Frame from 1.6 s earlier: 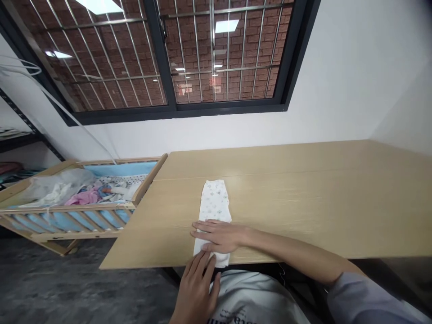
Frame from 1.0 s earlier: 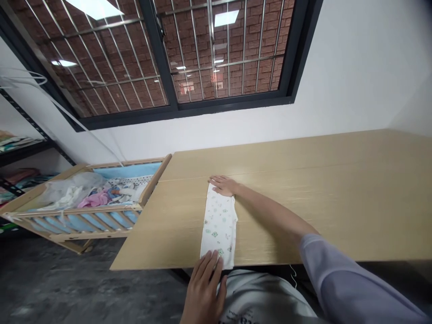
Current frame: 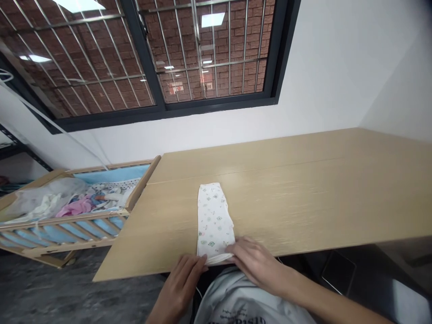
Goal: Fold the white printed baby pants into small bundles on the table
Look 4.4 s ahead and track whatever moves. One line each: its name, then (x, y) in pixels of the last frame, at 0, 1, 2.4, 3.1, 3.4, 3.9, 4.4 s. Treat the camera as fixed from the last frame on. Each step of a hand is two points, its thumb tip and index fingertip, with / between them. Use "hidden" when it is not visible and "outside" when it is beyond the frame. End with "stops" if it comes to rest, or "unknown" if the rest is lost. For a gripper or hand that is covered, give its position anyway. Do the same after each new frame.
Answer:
white printed baby pants: (215, 223) (215, 201) (213, 201) (218, 203) (219, 201) (215, 197) (218, 199)
left hand: (198, 272)/(208, 259) (214, 208)/(209, 197) (203, 220)/(208, 218) (205, 200)/(207, 201) (206, 193)/(208, 194) (215, 195)/(211, 183) (223, 202)/(217, 189)
right hand: (233, 259)/(221, 255) (213, 191)/(208, 181) (226, 217)/(223, 214) (229, 196)/(229, 201) (225, 189)/(226, 189) (219, 197)/(218, 183) (216, 210)/(213, 192)

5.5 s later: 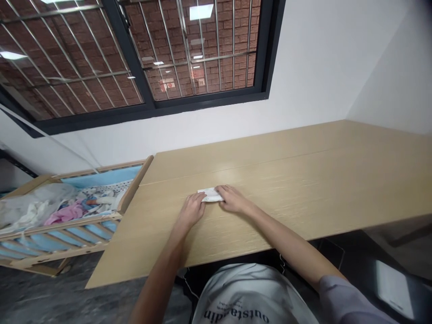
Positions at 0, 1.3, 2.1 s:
white printed baby pants: (211, 194) (215, 205) (218, 210)
left hand: (202, 203)/(208, 196) (237, 236)/(224, 222) (223, 227)/(215, 214)
right hand: (221, 201)/(215, 191) (213, 224)/(197, 210) (220, 191)/(212, 185)

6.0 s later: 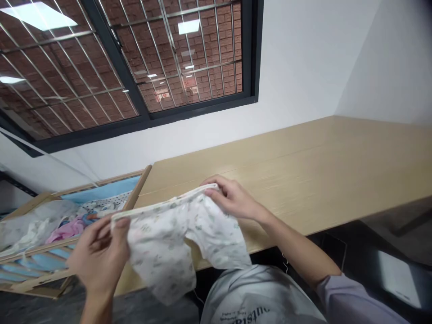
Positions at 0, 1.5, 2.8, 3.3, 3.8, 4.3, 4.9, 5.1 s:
white printed baby pants: (181, 236) (217, 210) (205, 214) (200, 223) (199, 225) (197, 218) (199, 223) (200, 223)
right hand: (206, 194)/(201, 189) (222, 173)/(223, 174) (212, 174)/(213, 172) (192, 182)/(192, 182) (184, 186)/(185, 186) (191, 268)/(174, 256) (190, 207)/(184, 198) (190, 196)/(186, 188)

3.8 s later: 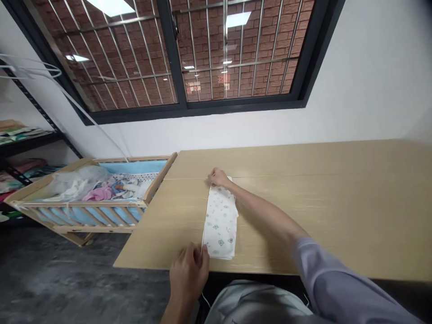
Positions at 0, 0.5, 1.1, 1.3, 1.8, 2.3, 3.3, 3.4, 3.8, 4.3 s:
white printed baby pants: (221, 221) (221, 214) (220, 219) (220, 219) (222, 218) (229, 224) (227, 201) (227, 202) (227, 196) (227, 197)
left hand: (203, 248)/(201, 259) (229, 282)/(228, 261) (226, 277)/(229, 254) (225, 277)/(229, 254) (217, 267)/(220, 247) (215, 276)/(228, 268) (219, 180)/(221, 183) unknown
right hand: (209, 178)/(209, 179) (211, 263)/(195, 245) (212, 201)/(206, 190) (213, 190)/(209, 180) (215, 196)/(212, 189) (245, 279)/(235, 266) (233, 183)/(231, 181) (233, 185)/(231, 183) (222, 205)/(217, 189) (218, 214)/(209, 204)

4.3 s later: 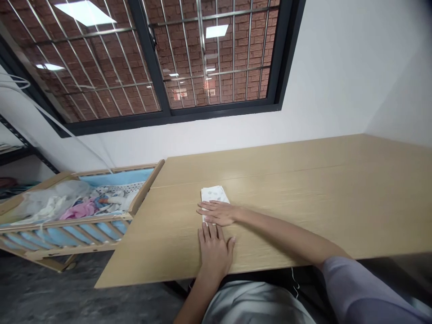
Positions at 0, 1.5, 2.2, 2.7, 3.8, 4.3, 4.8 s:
white printed baby pants: (215, 202) (219, 211) (219, 207) stops
left hand: (231, 238)/(217, 224) (208, 230)/(211, 233) (205, 200)/(206, 201) (214, 202)/(211, 193) (216, 216)/(194, 201) (220, 215)/(212, 195) (214, 209)/(214, 207)
right hand: (206, 220)/(198, 210) (237, 226)/(234, 228) (229, 197)/(226, 196) (223, 204)/(222, 189) (238, 192)/(248, 185) (228, 201)/(227, 190) (232, 210)/(224, 202)

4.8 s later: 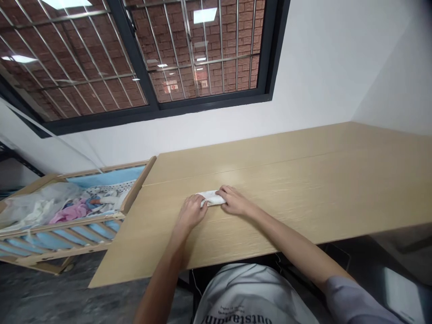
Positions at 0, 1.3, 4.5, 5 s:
white printed baby pants: (211, 198) (213, 202) (152, 309) (123, 308)
left hand: (206, 203)/(206, 202) (227, 232)/(215, 218) unknown
right hand: (223, 204)/(216, 196) (212, 223)/(198, 212) (166, 314)/(177, 302) (154, 317)/(161, 309)

